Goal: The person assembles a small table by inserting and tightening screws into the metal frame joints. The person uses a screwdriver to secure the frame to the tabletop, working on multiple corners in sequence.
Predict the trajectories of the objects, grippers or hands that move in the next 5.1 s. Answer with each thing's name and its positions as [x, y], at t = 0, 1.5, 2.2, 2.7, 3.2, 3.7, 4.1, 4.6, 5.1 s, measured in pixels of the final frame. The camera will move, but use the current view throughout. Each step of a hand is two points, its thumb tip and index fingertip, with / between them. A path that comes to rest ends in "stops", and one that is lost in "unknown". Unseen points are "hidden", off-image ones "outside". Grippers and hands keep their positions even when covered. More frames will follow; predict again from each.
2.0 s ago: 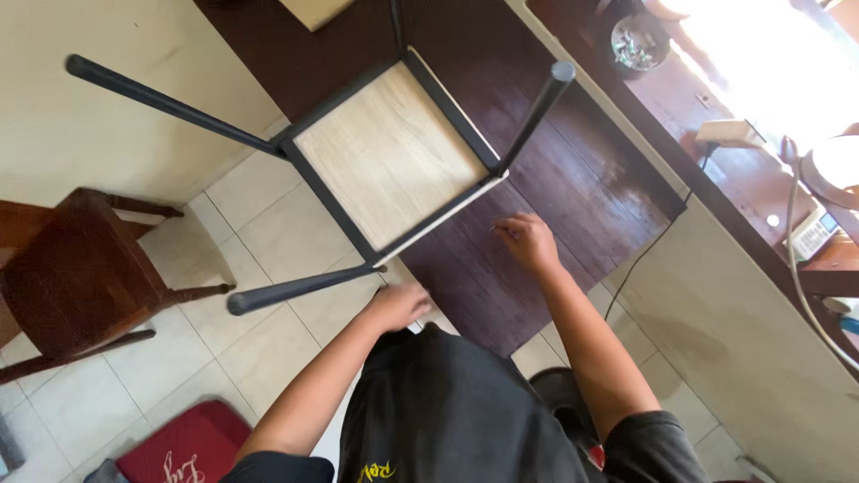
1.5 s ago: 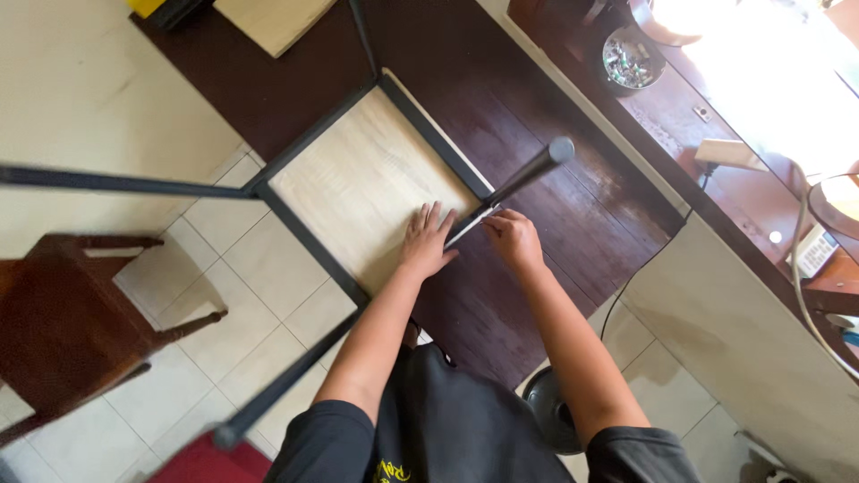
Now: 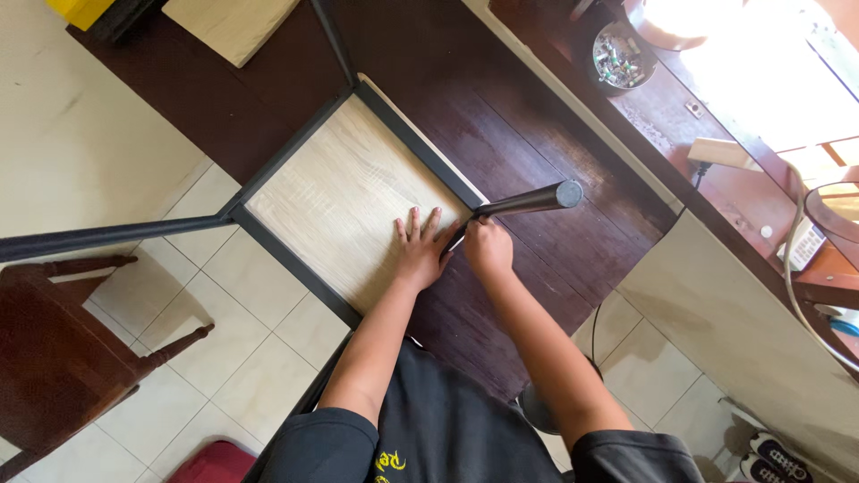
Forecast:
left hand: [450, 251]/[459, 218] [467, 209]/[465, 208] [457, 220]/[454, 219] [445, 244]/[446, 229] [444, 242]/[447, 229] [450, 240]/[453, 226] [461, 235]/[455, 224] [468, 235]/[460, 237] [463, 229]/[465, 229]

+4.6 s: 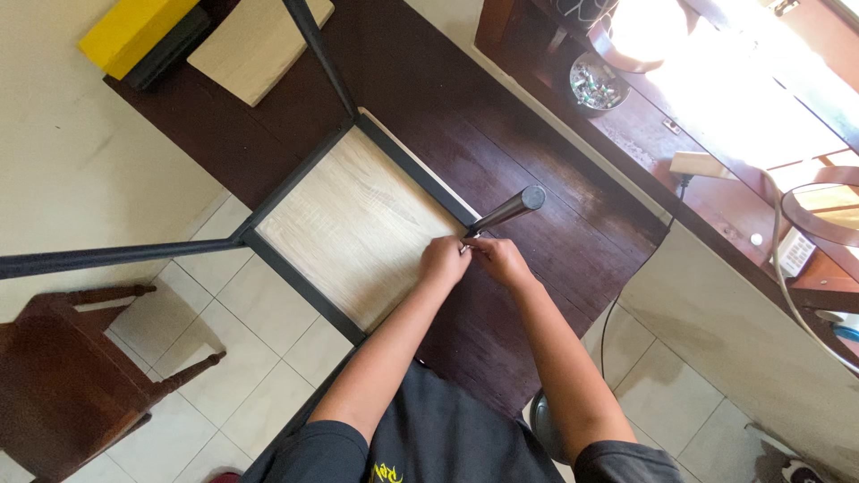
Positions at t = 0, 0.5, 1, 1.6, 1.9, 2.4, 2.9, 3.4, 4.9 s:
left hand: [467, 248]/[459, 251] [461, 242]/[464, 243] [466, 238]/[460, 246] [467, 239]/[465, 242] [467, 243]/[464, 243] [472, 242]/[459, 250] [472, 227]/[470, 232] [470, 238]/[466, 248] [471, 239]/[465, 240]

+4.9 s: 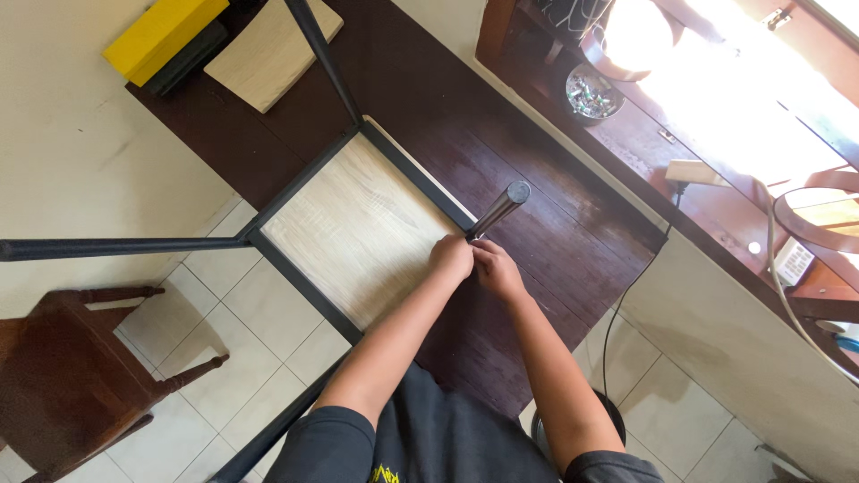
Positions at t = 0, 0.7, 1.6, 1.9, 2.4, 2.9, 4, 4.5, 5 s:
small metal hex key: [471, 243] [468, 244] [476, 245] [477, 244] [467, 244] hidden hidden [455, 249] [464, 241]
left hand: [467, 246]/[461, 247] [462, 243]/[449, 253] [467, 244]/[461, 247] [465, 245]/[465, 243] [459, 248]/[455, 242] [445, 267]/[439, 255] [442, 268]/[441, 247] [435, 270]/[440, 245] [438, 273]/[441, 242]
right hand: [475, 260]/[465, 248] [474, 260]/[463, 245] [467, 276]/[465, 253] [478, 261]/[473, 243] [473, 257]/[469, 243] [464, 252]/[462, 250] [465, 249]/[463, 242] [463, 256]/[458, 243] [464, 247]/[463, 241]

